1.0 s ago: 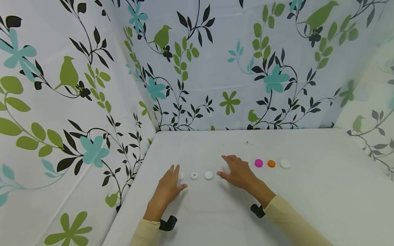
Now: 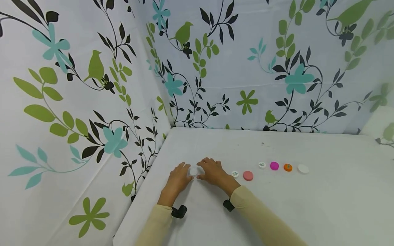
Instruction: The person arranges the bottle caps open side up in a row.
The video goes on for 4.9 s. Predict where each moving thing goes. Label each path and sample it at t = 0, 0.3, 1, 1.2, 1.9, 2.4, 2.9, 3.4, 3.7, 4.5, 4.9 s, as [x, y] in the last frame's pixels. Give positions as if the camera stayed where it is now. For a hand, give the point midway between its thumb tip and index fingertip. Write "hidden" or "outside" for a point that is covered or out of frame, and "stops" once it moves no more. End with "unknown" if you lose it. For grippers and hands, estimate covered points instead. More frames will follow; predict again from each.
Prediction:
plain white bottle cap: [193, 172] [193, 172] [194, 172] [193, 171] [196, 163] [194, 164] [195, 169] [195, 171] [196, 171] hidden hidden
left hand: [188, 171] [189, 172] [189, 172] [189, 171] [194, 165] [192, 167] [192, 169] [192, 171] [192, 172] [201, 171] [205, 173]
right hand: [194, 170] [193, 171] [192, 171] [192, 170] [195, 165] [193, 162] [193, 168] [194, 170] [194, 171] [203, 171] [206, 172]

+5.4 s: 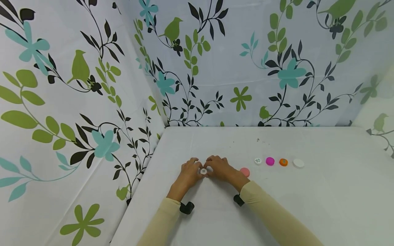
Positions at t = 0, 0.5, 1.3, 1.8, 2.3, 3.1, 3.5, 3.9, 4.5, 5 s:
small white printed bottle cap: [203, 172] [203, 171] [202, 164] [201, 165] [201, 170] stops
left hand: [201, 173] [201, 173] [200, 167] [199, 168] [199, 171] [200, 172] [204, 171] [211, 172] stops
right hand: [201, 172] [201, 172] [200, 166] [199, 165] [200, 169] [201, 171] [206, 171] [215, 171] [216, 172] [215, 167]

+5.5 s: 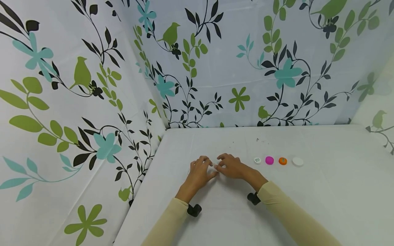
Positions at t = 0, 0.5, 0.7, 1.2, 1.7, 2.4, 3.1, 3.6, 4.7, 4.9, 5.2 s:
left hand: [212, 169] [211, 169] [211, 170] [212, 171] [212, 172] [226, 171] stops
right hand: [213, 167] [212, 165] [213, 167] [215, 170] [215, 171] [228, 170] [228, 172] [228, 167] [227, 170] stops

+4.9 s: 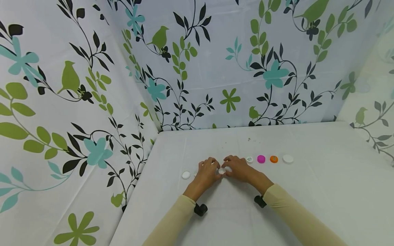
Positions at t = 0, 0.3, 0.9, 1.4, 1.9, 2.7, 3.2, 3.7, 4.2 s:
left hand: [219, 172] [219, 172] [223, 171] [231, 171] unknown
right hand: [220, 171] [219, 172] [226, 170] [233, 171] [234, 171] [229, 170] [228, 168] [232, 170] [233, 171]

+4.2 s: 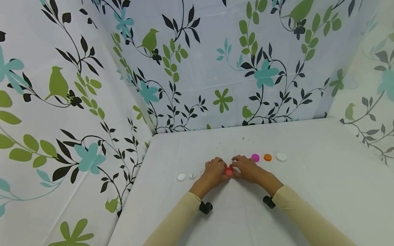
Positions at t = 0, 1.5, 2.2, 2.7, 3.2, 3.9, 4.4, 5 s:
white bottle cap with green print: hidden [244, 159] [242, 162] [240, 165] [241, 168] [241, 172] stops
left hand: [225, 172] [240, 160] [238, 164] [238, 167] [239, 169] [238, 172] [241, 167] [249, 157]
right hand: [227, 171] [241, 159] [240, 163] [238, 166] [240, 167] [239, 171] [245, 162] [252, 158]

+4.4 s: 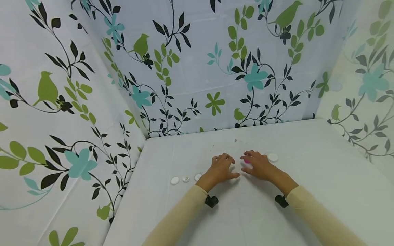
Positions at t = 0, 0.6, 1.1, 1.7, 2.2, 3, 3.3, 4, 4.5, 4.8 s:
magenta bottle cap: [247, 161] [248, 159] [248, 159] [246, 156] [245, 158] [245, 169] stops
left hand: [234, 168] [241, 158] [243, 159] [241, 158] [242, 160] [242, 170] [242, 171] [249, 159] [254, 158] [255, 158]
right hand: [237, 164] [244, 159] [244, 160] [243, 158] [242, 161] [243, 169] [243, 170] [253, 158] [257, 157] [257, 158]

